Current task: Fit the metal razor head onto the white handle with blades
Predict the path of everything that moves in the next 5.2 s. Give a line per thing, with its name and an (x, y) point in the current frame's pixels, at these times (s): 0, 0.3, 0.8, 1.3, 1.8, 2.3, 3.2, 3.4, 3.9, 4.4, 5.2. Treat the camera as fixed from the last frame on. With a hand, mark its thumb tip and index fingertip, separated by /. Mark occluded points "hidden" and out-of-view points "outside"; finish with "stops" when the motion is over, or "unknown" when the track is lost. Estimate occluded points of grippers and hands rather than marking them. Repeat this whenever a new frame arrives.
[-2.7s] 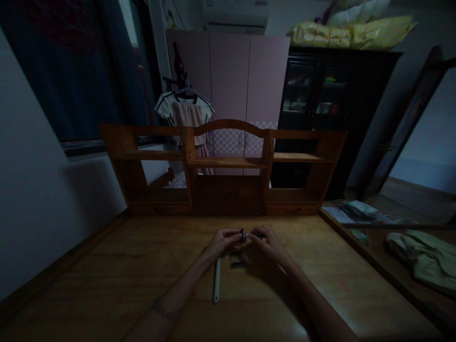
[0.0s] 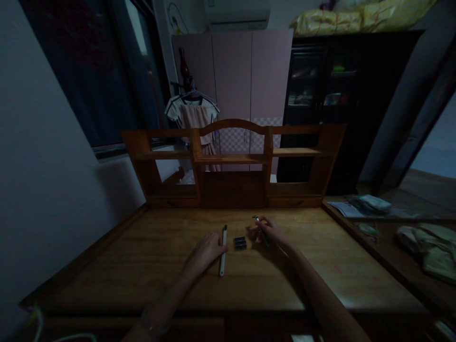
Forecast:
white and black razor handle: (262, 231) (256, 239) (257, 222) (254, 219) (258, 210) (256, 214) stops
white toothbrush: (224, 251) (223, 235) (225, 208) (230, 213) (229, 213) (232, 214) stops
left hand: (224, 246)/(221, 245) (225, 229)/(222, 231) (223, 212)/(225, 211) (227, 219)/(230, 208) (225, 218)/(229, 208) (229, 220)/(232, 210) stops
right hand: (256, 221)/(257, 223) (250, 229)/(251, 230) (256, 217)/(253, 217) (254, 218)/(249, 217) (257, 215)/(254, 210) (254, 218)/(253, 213) stops

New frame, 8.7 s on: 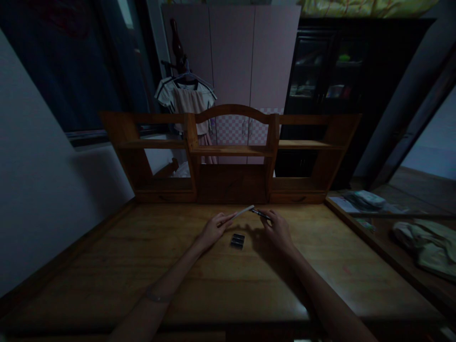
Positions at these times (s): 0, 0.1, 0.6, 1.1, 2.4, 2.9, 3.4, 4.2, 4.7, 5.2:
right hand: (264, 217)/(258, 211) (264, 217)/(258, 211) (264, 217)/(258, 210) (263, 216)/(260, 212) (261, 217)/(258, 220) (262, 217)/(259, 222) (263, 216)/(259, 220) (262, 216)/(259, 218) (262, 214)/(255, 220) (263, 214)/(255, 221)

